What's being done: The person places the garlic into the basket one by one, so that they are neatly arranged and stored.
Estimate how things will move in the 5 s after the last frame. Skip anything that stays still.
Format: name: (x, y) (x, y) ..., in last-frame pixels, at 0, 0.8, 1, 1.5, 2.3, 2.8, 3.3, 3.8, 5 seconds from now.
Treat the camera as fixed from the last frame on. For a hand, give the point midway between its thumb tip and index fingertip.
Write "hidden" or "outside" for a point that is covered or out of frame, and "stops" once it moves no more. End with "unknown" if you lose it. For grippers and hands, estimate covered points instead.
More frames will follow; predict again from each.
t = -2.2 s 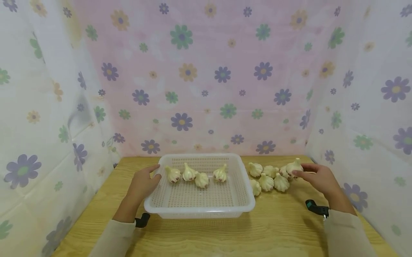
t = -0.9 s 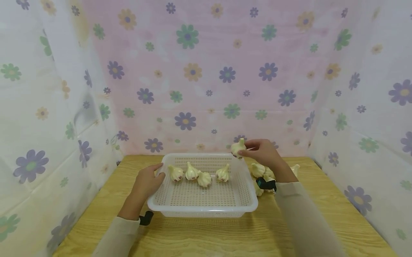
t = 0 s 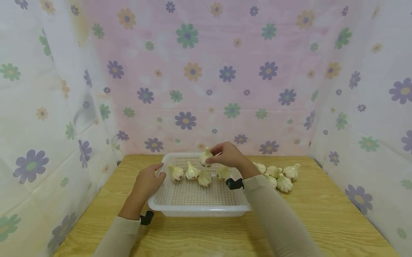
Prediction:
white garlic bulb: (206, 158) (186, 172) (182, 174) (178, 182) (177, 188) (174, 188) stops
right hand: (210, 157) (190, 171) (186, 174) (182, 181) (182, 186) (183, 187) (183, 186) (182, 183) (211, 164)

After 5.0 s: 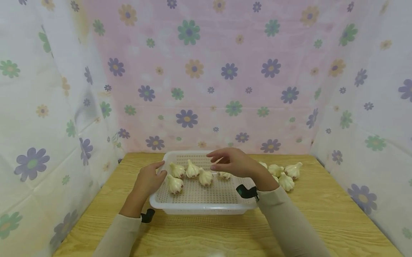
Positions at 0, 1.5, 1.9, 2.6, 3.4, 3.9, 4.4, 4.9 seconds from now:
white garlic bulb: (286, 183) (286, 183) (286, 183) (286, 182) (286, 182) (287, 181) (285, 177) (283, 170)
right hand: (213, 163) (289, 166) (292, 174) (289, 179) (290, 181) (292, 179) (292, 174) (288, 167)

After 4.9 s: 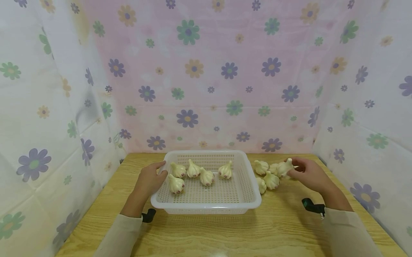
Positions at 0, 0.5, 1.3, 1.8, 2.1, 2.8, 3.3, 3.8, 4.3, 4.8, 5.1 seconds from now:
white garlic bulb: (285, 168) (275, 166) (243, 156) (226, 155) (217, 160) (202, 173) (198, 178) (197, 184) (192, 184) stops
right hand: (289, 166) (280, 165) (247, 154) (229, 156) (221, 160) (206, 172) (203, 176) (201, 183) stops

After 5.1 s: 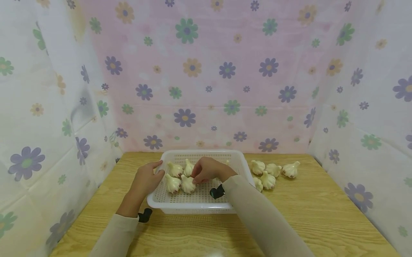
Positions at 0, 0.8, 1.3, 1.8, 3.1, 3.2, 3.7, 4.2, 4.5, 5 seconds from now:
right hand: (196, 182) (196, 180) (197, 171) (212, 165) (260, 167) (264, 167) (276, 171) (276, 176) (275, 178) (274, 180)

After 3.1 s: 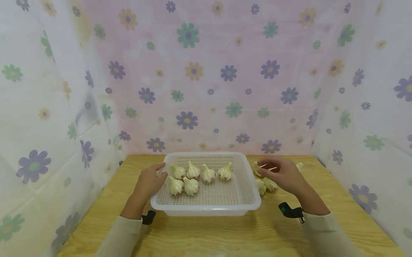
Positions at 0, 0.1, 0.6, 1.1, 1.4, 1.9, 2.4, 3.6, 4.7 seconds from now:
white garlic bulb: (271, 185) (271, 185) (271, 185) (271, 185) (271, 185) (271, 182) (271, 182) (272, 176) (273, 168)
right hand: (262, 168) (266, 169) (279, 172) (279, 178) (278, 180) (277, 182) (277, 183) (279, 177) (279, 167)

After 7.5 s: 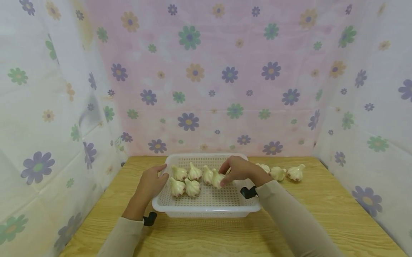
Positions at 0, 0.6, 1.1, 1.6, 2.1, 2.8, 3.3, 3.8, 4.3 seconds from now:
white garlic bulb: (218, 180) (212, 185) (209, 185) stops
right hand: (223, 180) (218, 184) (216, 185) (216, 185) (216, 184) (231, 165) (252, 161) (269, 170) (278, 176)

